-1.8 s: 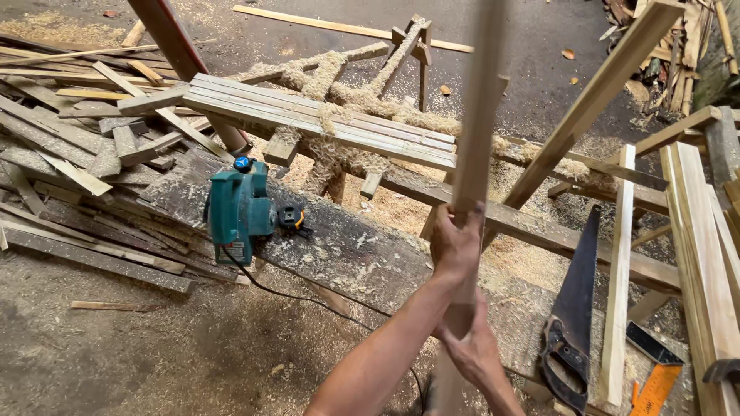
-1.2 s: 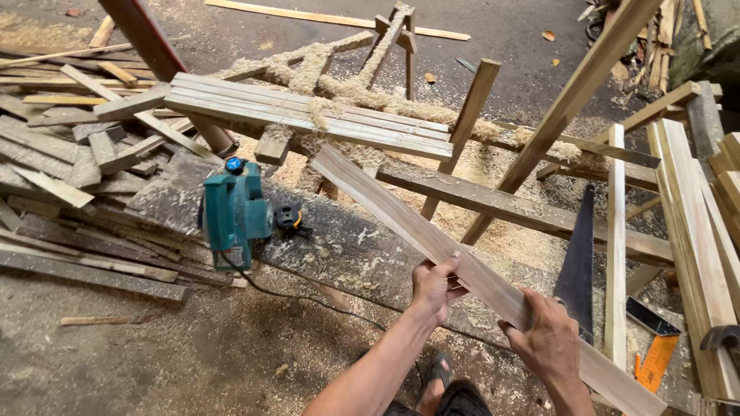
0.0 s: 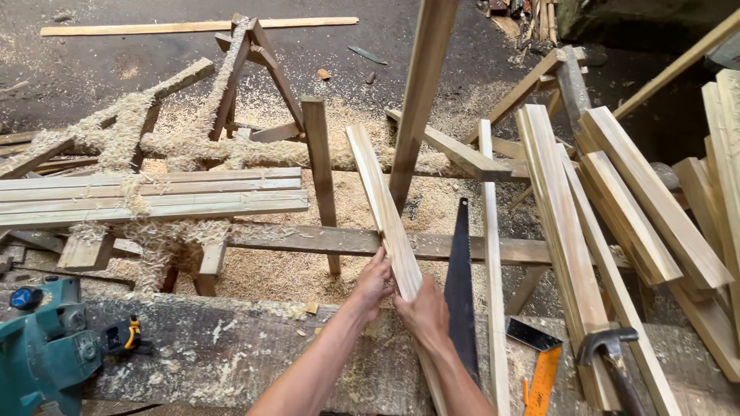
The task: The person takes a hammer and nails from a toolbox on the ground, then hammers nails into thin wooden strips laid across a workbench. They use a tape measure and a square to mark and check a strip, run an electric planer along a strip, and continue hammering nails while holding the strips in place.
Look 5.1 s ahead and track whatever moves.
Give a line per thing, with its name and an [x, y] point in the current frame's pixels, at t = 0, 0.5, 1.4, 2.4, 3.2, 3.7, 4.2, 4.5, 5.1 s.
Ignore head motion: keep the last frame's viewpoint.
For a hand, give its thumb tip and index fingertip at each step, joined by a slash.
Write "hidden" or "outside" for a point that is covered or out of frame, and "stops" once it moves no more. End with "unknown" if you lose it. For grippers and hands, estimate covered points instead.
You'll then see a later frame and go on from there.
wide notched wooden board: [405, 268] [312, 196] [312, 196] [390, 257] [405, 260] stops
thin wooden strip: [139, 214] [139, 214] [126, 246] [303, 270] [361, 344] [399, 371] [387, 382] [377, 355] [347, 334]
left hand: [389, 263]/[381, 251] [268, 223]/[270, 217] [165, 239]/[151, 258] [300, 282]/[310, 282] [347, 356]/[342, 364] [380, 369]/[374, 359] [354, 379]/[361, 367] [366, 347]/[380, 348] [343, 335]/[355, 311]
right hand: [397, 298]/[420, 286] [312, 233]/[326, 209] [263, 270]/[268, 261] [397, 337]/[400, 313] [395, 310]/[377, 311] [487, 351]/[465, 333] [446, 368]/[433, 358] [379, 377]/[391, 344] [372, 392]/[394, 356]

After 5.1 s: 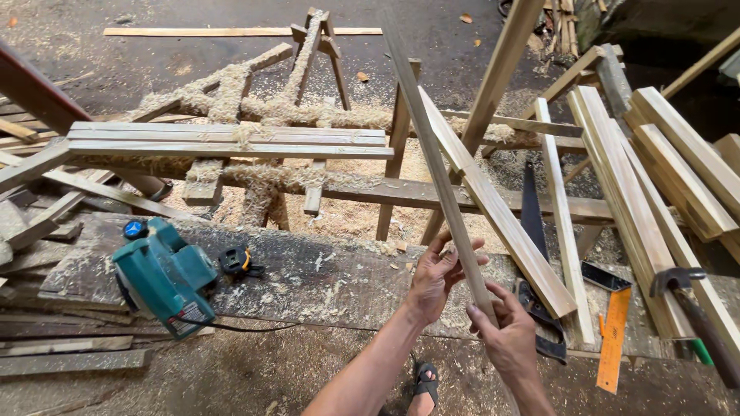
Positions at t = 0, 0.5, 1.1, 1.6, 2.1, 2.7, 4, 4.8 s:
thin wooden strip: [462, 243] [431, 238] [439, 239] [393, 246] [307, 232] [191, 277] [233, 300] [228, 300]
teal electric planer: [164, 275] [164, 275] [164, 275] [164, 275] [164, 275] [164, 275] [349, 260] [341, 258]
left hand: [454, 248]/[461, 231] [424, 241]/[449, 231] [443, 248]/[434, 241] [393, 245]/[403, 252] [296, 232]/[303, 231] [202, 278]/[165, 271] [237, 295]/[190, 306] [232, 290]/[198, 302]
right hand: [470, 311]/[485, 284] [461, 321]/[472, 288] [465, 316]/[463, 302] [440, 315]/[447, 290] [378, 291]/[377, 265] [288, 251]/[277, 259] [361, 272]/[356, 257] [244, 261]/[226, 244]

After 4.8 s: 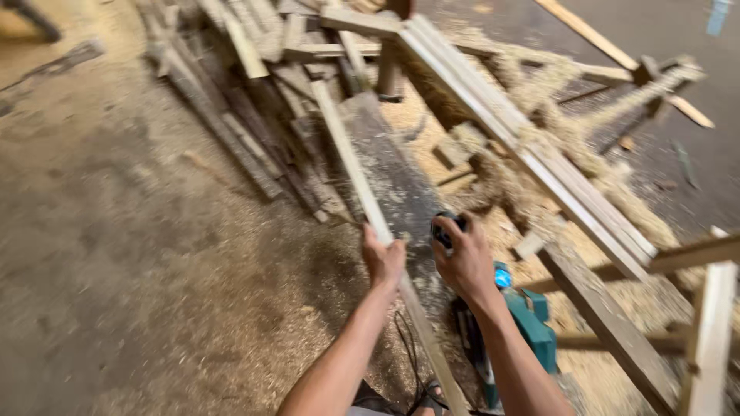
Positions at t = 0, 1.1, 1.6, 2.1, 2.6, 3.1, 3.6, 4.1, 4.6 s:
thin wooden strip: [386, 245] [377, 250] [385, 231] [397, 255] [394, 245] [392, 241] [394, 246] [383, 229] [393, 244]
teal electric planer: [520, 333] [529, 358] [536, 409] outside outside outside [493, 396] [436, 304] [405, 255]
black and yellow tape measure: [446, 230] hidden hidden outside outside outside outside outside hidden
left hand: [397, 243]/[366, 223] [382, 236]/[340, 211] [398, 230]/[358, 211] [445, 285]/[409, 254] [424, 272]/[382, 223] [425, 278]/[383, 220] [419, 262]/[386, 222] [386, 220]/[378, 199] [361, 179]/[347, 159]
right hand: [436, 242]/[438, 216] [532, 369]/[536, 354] outside outside outside outside [527, 403]/[495, 390] [457, 291]/[449, 310] [428, 241]/[420, 262]

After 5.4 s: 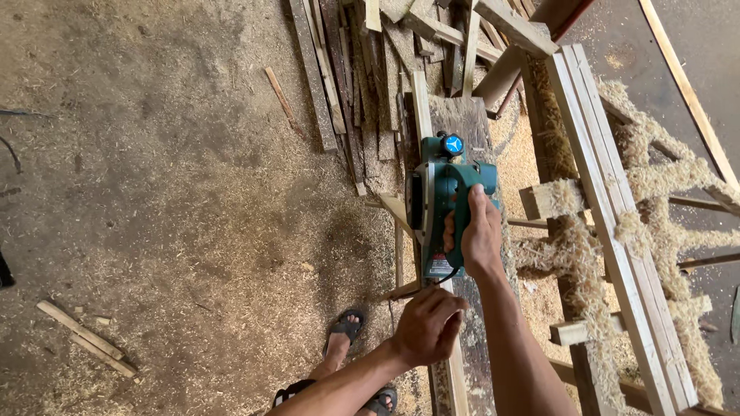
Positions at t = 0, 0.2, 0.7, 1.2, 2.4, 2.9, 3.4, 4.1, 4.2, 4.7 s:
thin wooden strip: [442, 283] [443, 273] [438, 241] [438, 232] [432, 253] [431, 277] [436, 244] [436, 244] [436, 244] [429, 268]
teal electric planer: [449, 208] [446, 187] [435, 123] [436, 75] outside outside [526, 307] [512, 148] [514, 151] [511, 154]
left hand: [454, 315]/[460, 308] [464, 287]/[470, 285] [479, 267]/[480, 267] [481, 268]/[482, 267] [459, 268]/[442, 266] [429, 345]/[438, 352] [418, 213]/[415, 216] [381, 198]/[385, 189] [383, 207]/[387, 197] [419, 321]/[432, 321]
right hand: [479, 186]/[452, 202] [477, 166]/[453, 185] [465, 95]/[445, 123] [469, 41]/[440, 69] outside outside [534, 305]/[546, 300] [544, 134]/[515, 135] [539, 131]/[510, 134] [517, 277]/[520, 274]

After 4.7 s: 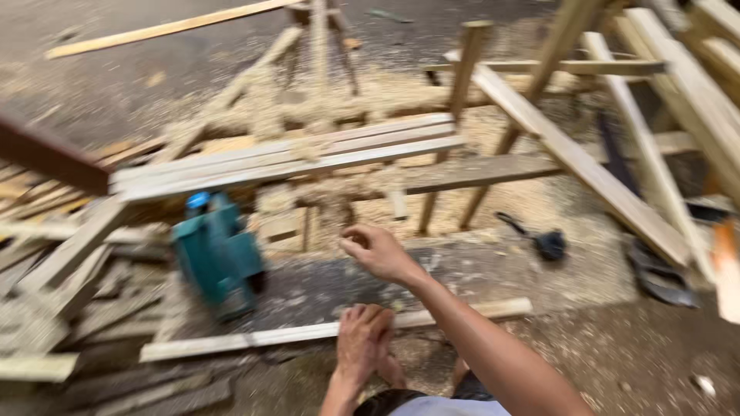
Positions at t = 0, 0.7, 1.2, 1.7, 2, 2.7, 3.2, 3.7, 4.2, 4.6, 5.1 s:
thin wooden strip: [338, 330] [441, 302] [401, 305] stops
black and yellow tape measure: [549, 245] [549, 245] [549, 245] [543, 238] [574, 269] [444, 281] [430, 293] [429, 296] stops
orange pencil: hidden hidden [669, 262] [650, 248] hidden hidden hidden [542, 295] [536, 298] [530, 293] [529, 293]
left hand: [392, 330]/[391, 317] [515, 302]/[512, 283] [621, 303]/[623, 290] [546, 244]/[525, 226] [590, 270]/[574, 263] [450, 284]/[457, 267] [441, 295]/[443, 281] stops
right hand: [344, 244]/[343, 234] [684, 250]/[678, 246] [668, 267]/[672, 264] [646, 256]/[650, 231] [574, 269]/[563, 268] [572, 273]/[571, 275] [573, 287]/[567, 270] [545, 281]/[541, 272] [526, 295]/[522, 295] [523, 292]/[524, 298] [520, 294]/[522, 296]

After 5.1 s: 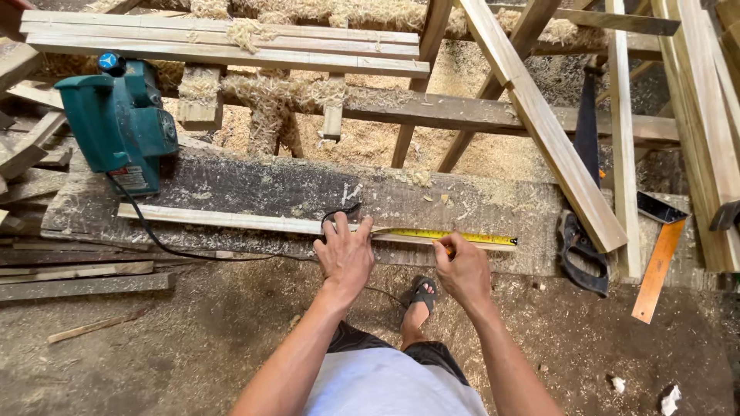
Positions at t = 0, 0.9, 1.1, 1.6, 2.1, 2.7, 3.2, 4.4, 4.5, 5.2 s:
black and yellow tape measure: [342, 228] [345, 227] [345, 229] [343, 231] [343, 230] [344, 229] [343, 227] [346, 225] [359, 232] [450, 211]
orange pencil: [449, 247] [431, 248] [463, 257] [458, 259] [458, 251] [446, 251] [420, 246] hidden hidden hidden
left hand: [361, 232]/[368, 218] [366, 241]/[373, 218] [364, 241]/[371, 220] [364, 238]/[368, 222] [364, 237]/[369, 220] [366, 236]/[370, 220] [366, 237]/[370, 221] [365, 236]/[372, 220] [382, 241]/[388, 223] [470, 221]/[459, 189]
right hand: [438, 246]/[442, 250] [423, 243]/[426, 244] [452, 247]/[453, 250] [448, 249]/[449, 254] [450, 249]/[450, 253] [436, 245]/[438, 249] [410, 242]/[414, 242] [424, 229]/[421, 234] [455, 228]/[453, 234] [623, 280]/[623, 283]

